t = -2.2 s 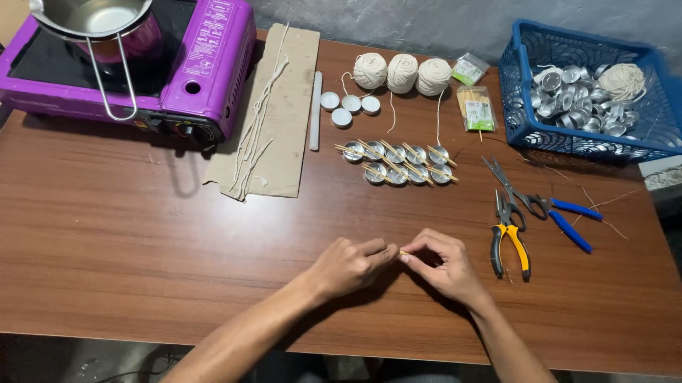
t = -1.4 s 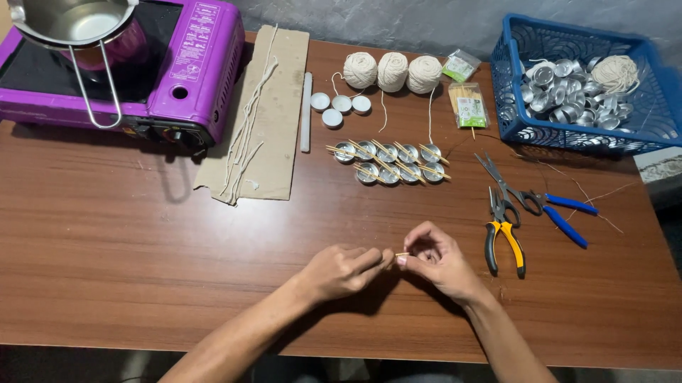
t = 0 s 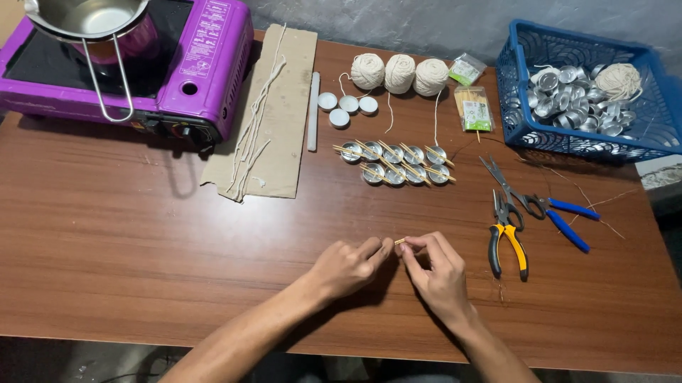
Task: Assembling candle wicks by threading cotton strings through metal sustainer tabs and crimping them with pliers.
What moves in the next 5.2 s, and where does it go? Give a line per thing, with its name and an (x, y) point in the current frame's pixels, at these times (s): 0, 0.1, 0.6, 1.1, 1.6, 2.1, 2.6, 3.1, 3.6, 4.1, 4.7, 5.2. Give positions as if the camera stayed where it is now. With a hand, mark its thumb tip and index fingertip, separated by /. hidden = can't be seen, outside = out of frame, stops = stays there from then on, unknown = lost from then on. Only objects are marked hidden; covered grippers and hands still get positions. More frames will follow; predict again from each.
pair of wooden toothpicks: (397, 243) (397, 242) (397, 243) (402, 251) (399, 266) (395, 263) (393, 254) (397, 268) (405, 282) (402, 278) (401, 274) (400, 271)
blue-handled wire cutters: (559, 213) (559, 213) (559, 213) (559, 213) (559, 213) (559, 213) (559, 213) (559, 213) (559, 213) (560, 213) (563, 227) (443, 284)
left hand: (379, 251)/(390, 239) (379, 251)/(389, 239) (390, 254)/(390, 244) (393, 255)/(406, 251) (391, 270)/(405, 266) (392, 267)/(400, 262) (391, 257)/(391, 261) (394, 270)/(402, 273) (402, 281)/(392, 292) (399, 277)/(400, 286) (398, 275)/(407, 277) (396, 272)/(397, 273)
right hand: (403, 247)/(405, 244) (399, 249)/(401, 245) (400, 256)/(404, 261) (404, 255)/(407, 254) (403, 257)/(401, 255) (404, 260)/(402, 255) (468, 253)/(472, 242) (516, 222)/(526, 228) (580, 268)/(569, 252) (558, 230)/(566, 214) (569, 231)/(542, 228) (429, 293)/(442, 287)

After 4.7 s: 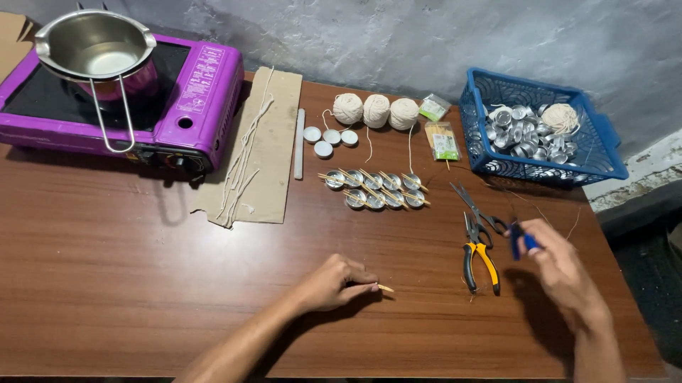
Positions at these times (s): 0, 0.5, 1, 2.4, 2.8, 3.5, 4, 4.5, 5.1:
pair of wooden toothpicks: (383, 287) (382, 285) (380, 286) (377, 270) (378, 270) (377, 268) (379, 273) stops
blue-handled wire cutters: (521, 238) (421, 296) (413, 290) (406, 271) (404, 269) (412, 265) (522, 231) (517, 238) (515, 239)
left hand: (380, 288)/(388, 290) (378, 287)/(379, 289) (376, 288)/(382, 288) (376, 272)/(370, 281) (373, 274)/(377, 270) (375, 274)/(380, 270) (376, 273)/(374, 282) (378, 276)/(384, 273) (378, 276)/(384, 273)
right hand: (527, 243)/(506, 241) (410, 307)/(421, 301) (406, 299)/(418, 295) (403, 279)/(419, 279) (400, 277)/(422, 283) (405, 270)/(423, 278) (507, 227)/(527, 258) (507, 242)/(524, 244) (481, 279)/(490, 257)

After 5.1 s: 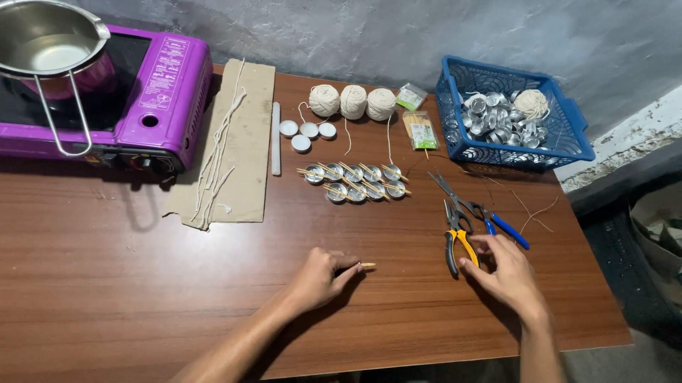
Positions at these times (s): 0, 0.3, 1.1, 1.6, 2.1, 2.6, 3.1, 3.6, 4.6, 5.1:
pair of wooden toothpicks: (365, 266) (366, 266) (365, 258) (362, 253) (357, 254) (356, 251) (357, 249) (358, 245) (362, 251) (362, 252)
left hand: (363, 269)/(369, 266) (363, 267)/(365, 270) (363, 264)/(367, 268) (357, 259)/(361, 262) (354, 254)/(362, 249) (353, 252)/(361, 245) (353, 250)/(361, 243) (355, 246)/(362, 239) (356, 255)/(365, 247) (354, 259)/(366, 249)
right hand: (464, 264)/(471, 243) (499, 248)/(501, 243) (397, 257)/(394, 242) (363, 263)/(362, 249) (359, 255)/(356, 254) (357, 255)/(357, 255) (362, 261)/(359, 256) (363, 249)/(365, 239) (362, 255)/(360, 250) (362, 259)/(361, 249)

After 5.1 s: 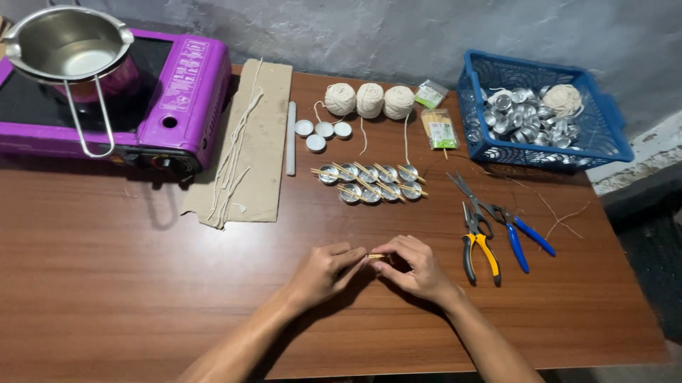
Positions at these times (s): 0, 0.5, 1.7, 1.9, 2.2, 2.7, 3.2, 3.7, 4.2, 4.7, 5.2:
pair of wooden toothpicks: (374, 256) (370, 256) (371, 259) (373, 261) (374, 262) (374, 264) (374, 265) (374, 264) (376, 267) stops
yellow and black needle-nose pliers: (476, 239) (475, 240) (419, 264) (419, 266) (419, 267) (419, 268) (420, 268) (420, 268) stops
left hand: (365, 264)/(377, 254) (364, 261)/(363, 260) (358, 265)/(364, 256) (361, 267)/(365, 259) (359, 265)/(366, 260) (361, 267)/(365, 262) (363, 267)/(364, 263) (360, 265)/(368, 263) (363, 267)/(371, 264) (364, 269)/(372, 268) (365, 270)/(369, 271)
right hand: (374, 264)/(373, 253) (454, 253)/(479, 257) (415, 281)/(427, 277) (414, 282)/(425, 278) (414, 283)/(426, 280) (416, 283)/(426, 280) (416, 284)/(427, 280) (415, 282)/(433, 285) (412, 280)/(419, 255) (413, 283)/(421, 260) (413, 282)/(422, 260)

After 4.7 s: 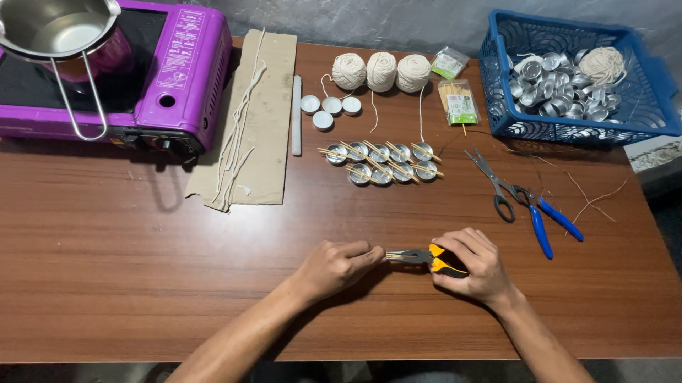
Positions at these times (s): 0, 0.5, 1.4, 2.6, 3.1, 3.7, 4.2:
pair of wooden toothpicks: (390, 256) (391, 256) (389, 251) (375, 229) (381, 235) stops
yellow and black needle-nose pliers: (437, 257) (438, 258) (435, 255) (395, 259) (397, 274) stops
left hand: (374, 256)/(382, 254) (375, 257)/(379, 257) (373, 253)/(381, 251) (375, 250)/(369, 235) (374, 245)/(373, 241) stops
right hand: (426, 269)/(435, 245) (426, 268)/(436, 245) (430, 266)/(446, 266) (400, 266)/(410, 279) (395, 304)/(391, 287) (397, 303)/(389, 290) (401, 300)/(386, 285)

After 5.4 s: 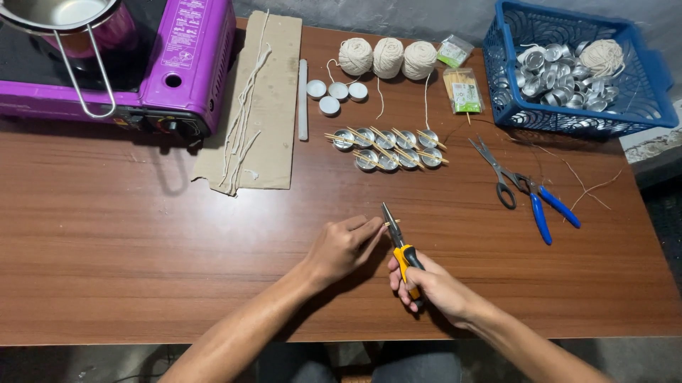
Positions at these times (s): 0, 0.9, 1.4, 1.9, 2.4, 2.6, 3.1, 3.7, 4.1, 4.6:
yellow and black needle-nose pliers: (405, 254) (435, 227) stops
right hand: (408, 285)/(392, 269) (431, 241)/(431, 215) (398, 238)/(398, 230) (394, 233)/(391, 231) (394, 239)/(391, 231) (393, 239)/(393, 234) (394, 238)/(390, 228) (398, 224)/(393, 219) stops

